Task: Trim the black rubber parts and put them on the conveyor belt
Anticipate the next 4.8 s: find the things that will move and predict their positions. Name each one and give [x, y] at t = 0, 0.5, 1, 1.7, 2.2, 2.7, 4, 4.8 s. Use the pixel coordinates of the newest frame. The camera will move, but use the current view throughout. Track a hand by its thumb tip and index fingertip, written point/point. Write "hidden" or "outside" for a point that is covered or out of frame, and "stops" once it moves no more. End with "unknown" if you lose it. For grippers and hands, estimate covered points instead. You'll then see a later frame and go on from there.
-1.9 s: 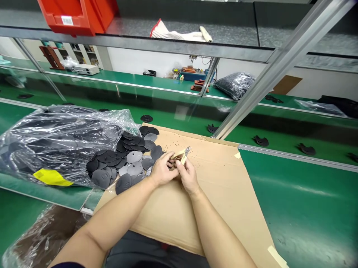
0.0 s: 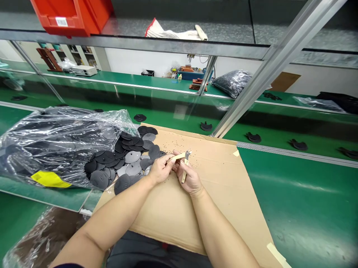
cutting pliers with cream handles: [185, 157] [184, 158] [183, 158] [182, 159] [183, 157] [226, 158] [212, 158] [178, 165]
curved black rubber part: [206, 127] [206, 127] [206, 127] [206, 127] [206, 127] [206, 127] [200, 168] [160, 158]
left hand: [175, 160]/[179, 158] [176, 165]/[177, 162] [177, 163]/[178, 161] [174, 160]/[177, 161] [174, 159]/[177, 158] [191, 147]/[188, 148] [177, 155]/[173, 152] [163, 153]/[162, 154]
right hand: [181, 161]/[173, 153] [176, 161]/[174, 156] [178, 160]/[173, 156] [176, 160]/[173, 156] [178, 159]/[174, 154] [217, 152]/[217, 152] [206, 156]/[205, 154] [177, 166]/[176, 159]

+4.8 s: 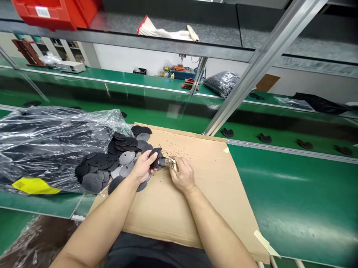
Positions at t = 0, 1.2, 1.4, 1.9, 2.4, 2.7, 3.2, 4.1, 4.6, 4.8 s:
cutting pliers with cream handles: [173, 164] [176, 162] [173, 164] [163, 169] [162, 169] [162, 170] [173, 163] [152, 166] [153, 168] [159, 165]
curved black rubber part: [156, 158] [158, 157] [157, 158] [156, 161] [157, 162] [157, 163] [152, 154] [146, 148] stops
left hand: [158, 152]/[157, 153] [157, 155]/[152, 147] [156, 153]/[153, 148] [158, 154]/[159, 154] [160, 155]/[160, 155] [160, 155]/[160, 156] [151, 147]/[151, 148] [149, 150]/[144, 149] [146, 148]/[142, 148] [144, 147]/[141, 148]
right hand: [171, 165]/[171, 158] [175, 165]/[173, 159] [173, 167]/[171, 160] [166, 172]/[163, 165] [167, 173]/[164, 168] [168, 175]/[163, 170] [172, 165]/[170, 161] [151, 173]/[151, 162] [152, 173]/[152, 165] [159, 169]/[158, 162]

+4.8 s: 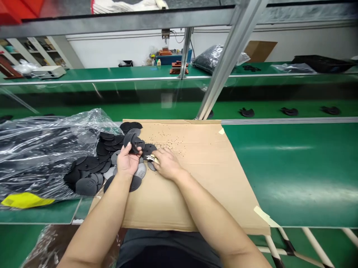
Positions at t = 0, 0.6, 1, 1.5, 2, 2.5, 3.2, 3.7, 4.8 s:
cutting pliers with cream handles: [152, 159] [158, 156] [171, 151] [165, 151] [167, 149] [165, 149] [167, 150] [164, 154] [169, 152]
curved black rubber part: [132, 141] [138, 143] [152, 147] [146, 148] [152, 151] [152, 151] [154, 153] [152, 151] [149, 150]
flat black disc: [152, 165] [154, 164] [163, 148] [153, 151] [156, 151] [155, 151] [156, 152] [151, 151] [148, 150]
left hand: [132, 143]/[130, 145] [137, 143]/[136, 144] [153, 151]/[152, 146] [151, 149]/[148, 145] [153, 152]/[151, 145] [152, 151]/[152, 146] [154, 155]/[154, 148] [150, 149]/[150, 145] [150, 150]/[148, 145]
right hand: [152, 162]/[151, 156] [153, 162]/[154, 155] [163, 149]/[165, 147] [158, 151]/[160, 146] [158, 150]/[161, 151] [156, 150]/[157, 149] [155, 153]/[159, 153] [155, 155]/[154, 149] [161, 152]/[160, 148]

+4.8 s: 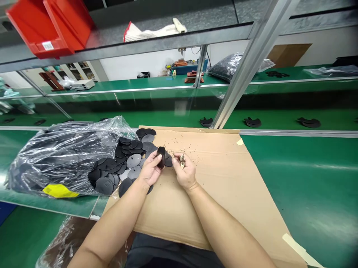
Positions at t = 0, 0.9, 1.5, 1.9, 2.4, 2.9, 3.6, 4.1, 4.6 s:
cutting pliers with cream handles: [182, 160] [197, 154] [193, 152] [183, 155] [175, 160] [175, 160] [174, 160] [177, 159] [171, 163]
curved black rubber part: [161, 156] [144, 122] stops
curved black rubber part: [206, 121] [207, 122] [185, 136] [157, 154] [156, 154] [156, 154] [156, 153] [155, 153] [157, 156]
left hand: [163, 157]/[161, 151] [201, 121]/[195, 118] unknown
right hand: [174, 159]/[173, 155] [192, 147]/[190, 148] [184, 149]/[191, 145] [177, 155]/[180, 144] [173, 160]/[172, 152] [174, 161]/[172, 153] [175, 164]/[170, 157] [172, 162]/[171, 155] [170, 166]/[167, 158]

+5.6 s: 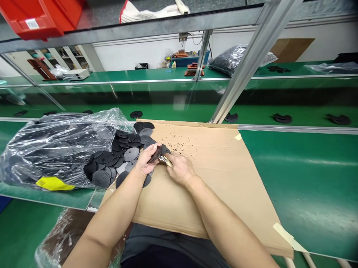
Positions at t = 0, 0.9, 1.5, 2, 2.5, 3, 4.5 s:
cutting pliers with cream handles: [165, 160] [164, 156] [172, 153] [182, 154] [181, 151] [180, 151] [175, 158]
curved black rubber part: [156, 155] [145, 149] [157, 141] [161, 146] [162, 149] [166, 151] [165, 152]
flat black disc: hidden hidden [170, 158] [172, 154] [168, 152] [170, 151] [165, 152]
left hand: [159, 146]/[160, 145] [148, 143]/[151, 138] [155, 144]/[150, 142] [165, 149]/[162, 143] [166, 150]/[163, 144] [169, 153]/[166, 146] [164, 149]/[167, 148]
right hand: [170, 164]/[164, 159] [168, 160]/[162, 152] [176, 156]/[170, 151] [173, 155]/[173, 150] [173, 151]/[174, 151] [171, 152]/[171, 153] [170, 156]/[166, 153]

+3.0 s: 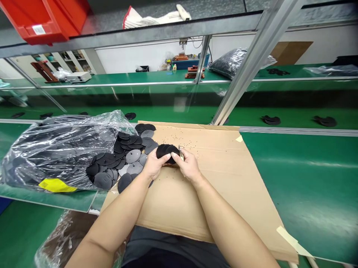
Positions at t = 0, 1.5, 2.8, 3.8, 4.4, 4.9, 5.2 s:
cutting pliers with cream handles: [181, 153] [177, 160] [196, 151] [198, 153] [198, 153] [179, 152] [175, 155]
curved black rubber part: [167, 153] [167, 154] [155, 125] [154, 116] stops
curved black rubber part: [230, 119] [230, 119] [230, 119] [220, 119] [214, 125] [156, 146] [154, 149]
flat black disc: [172, 153] [167, 154] [160, 124] hidden hidden hidden hidden
left hand: [170, 155]/[168, 148] [166, 151]/[169, 150] [159, 123]/[157, 118] [208, 118]/[205, 112] [170, 123]/[167, 124] [158, 143]/[157, 137] [159, 143]/[158, 139]
right hand: [173, 154]/[173, 155] [172, 158]/[168, 155] [189, 147]/[189, 146] [196, 147]/[192, 148] [192, 147]/[197, 144] [175, 154]/[175, 144] [171, 157]/[172, 148]

